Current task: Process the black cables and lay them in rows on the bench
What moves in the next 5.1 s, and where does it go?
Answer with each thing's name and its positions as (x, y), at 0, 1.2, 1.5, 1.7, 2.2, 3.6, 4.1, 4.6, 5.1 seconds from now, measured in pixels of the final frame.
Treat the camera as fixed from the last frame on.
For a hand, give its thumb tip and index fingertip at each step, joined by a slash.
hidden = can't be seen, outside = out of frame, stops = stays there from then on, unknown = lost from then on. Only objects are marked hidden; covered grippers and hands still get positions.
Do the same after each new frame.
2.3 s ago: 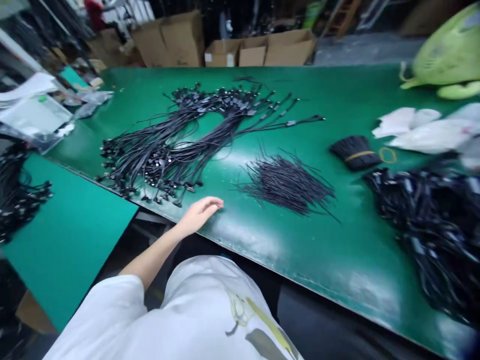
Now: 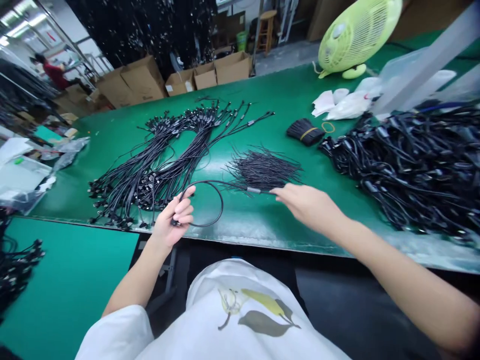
black cable with connectors: (212, 185) (230, 200) (243, 208) (243, 207) (244, 220) (227, 195) (246, 234) (247, 245) (237, 205)
left hand: (180, 194)/(191, 189) (217, 197)/(225, 195) (234, 215)/(238, 221) (234, 207)/(237, 221) (253, 240)/(253, 248) (228, 196)/(234, 202) (250, 232)/(244, 243) (245, 249)/(239, 254) (235, 212)/(234, 223)
right hand: (278, 198)/(273, 194) (258, 236)/(267, 238) (242, 209)/(245, 197) (248, 195)/(248, 206) (246, 203)/(242, 206) (233, 218)/(228, 214) (245, 241)/(249, 234) (251, 247)/(258, 249) (251, 179)/(247, 181)

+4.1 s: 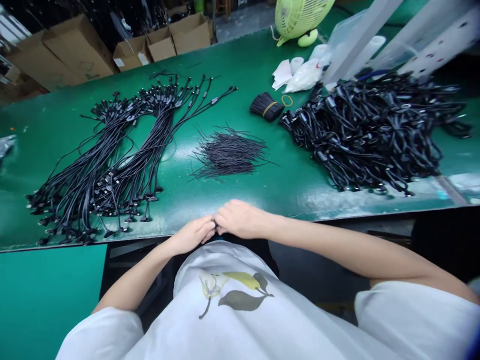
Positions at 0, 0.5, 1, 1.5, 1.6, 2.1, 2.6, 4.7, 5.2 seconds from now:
black cable with connectors: (216, 224) (219, 233) (204, 196) (200, 188) (200, 189) (208, 191) (209, 188) hidden (198, 211)
thin black twist tie: hidden hidden hidden hidden hidden (217, 184) (212, 200) hidden (198, 203)
left hand: (218, 222)/(214, 234) (217, 238)/(212, 244) (203, 204)/(204, 214) (201, 193)/(203, 202) (202, 194)/(204, 203) (208, 198)/(213, 188) (211, 195)/(217, 187) (184, 186)/(196, 196) (190, 191)/(204, 198)
right hand: (216, 231)/(220, 222) (222, 235)/(230, 235) (215, 166)/(213, 168) (228, 149)/(228, 150) (227, 150)/(228, 150) (220, 180)/(219, 182) (216, 200)/(215, 202) unknown

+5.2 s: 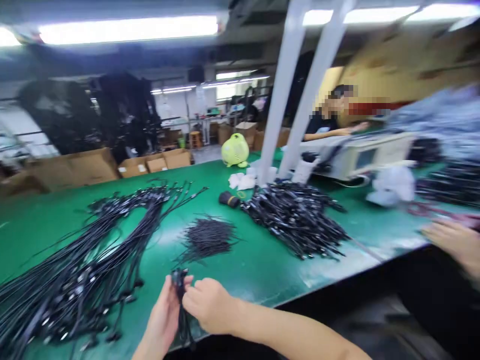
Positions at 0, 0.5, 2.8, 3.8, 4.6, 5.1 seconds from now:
black cable with connectors: (181, 300) (202, 278) hidden hidden hidden hidden
black cable with connectors: hidden hidden hidden (108, 250) (97, 202) (191, 227)
thin black twist tie: (182, 289) (203, 274) hidden hidden hidden hidden
left hand: (175, 275)/(188, 283) (206, 284)/(207, 268) (55, 284)/(36, 280) (80, 265)/(83, 266) (7, 265)/(7, 273) (95, 263)/(101, 269)
right hand: (188, 305)/(191, 306) (207, 275)/(208, 281) (211, 236)/(209, 238) (130, 237)/(130, 239) (148, 172)/(162, 168) unknown

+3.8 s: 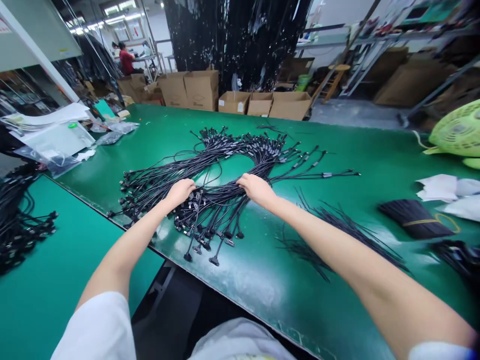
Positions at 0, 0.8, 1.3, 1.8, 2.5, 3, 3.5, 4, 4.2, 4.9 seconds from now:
black cable with connectors: (217, 186) (284, 137) (449, 273) (403, 275) (349, 269) (344, 267) (369, 335) (355, 342) outside outside
left hand: (194, 186)/(195, 187) (179, 173)/(179, 182) (239, 214)/(240, 222) (329, 279)/(314, 293) (298, 255)/(308, 242) (309, 264)/(316, 251) (377, 342)/outside outside outside outside
right hand: (242, 186)/(238, 187) (428, 101)/(423, 103) unknown

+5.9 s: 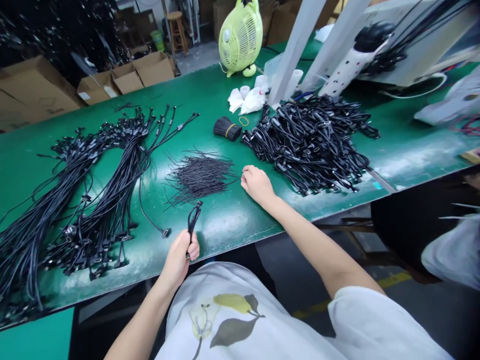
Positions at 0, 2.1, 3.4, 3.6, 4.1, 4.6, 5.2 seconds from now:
black cable with connectors: (192, 226) (176, 245) (188, 220) (193, 222) (259, 163) hidden hidden
black cable with connectors: (140, 185) (140, 185) (140, 185) (140, 185) (140, 190) (140, 195) (133, 196)
thin black twist tie: (239, 177) (180, 239) (193, 224) (198, 225) hidden hidden hidden
right hand: (244, 178)/(242, 179) (186, 243)/(190, 240) (195, 231)/(191, 214) (200, 232)/(194, 215) (274, 170)/(269, 168) (280, 131)/(270, 130) (139, 188)/(124, 184)

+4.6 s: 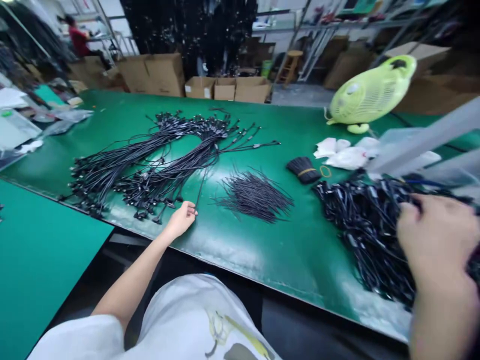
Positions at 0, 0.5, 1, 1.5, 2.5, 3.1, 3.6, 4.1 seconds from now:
black cable with connectors: (203, 178) (191, 173) (191, 181) (202, 163) (201, 173) (182, 175) (211, 142) (243, 227)
left hand: (195, 216)/(197, 208) (176, 219)/(183, 212) (206, 150)/(197, 138) (216, 133)/(210, 128) (208, 120)/(205, 117) (154, 172)/(157, 175) (151, 165)/(148, 167) (228, 224)/(235, 230)
right hand: (394, 202)/(377, 194) (204, 173)/(195, 163) (201, 179)/(199, 171) (203, 181)/(199, 171) (200, 172)/(197, 166) (186, 167)/(179, 166) (347, 73)/(349, 79) (251, 225)/(261, 227)

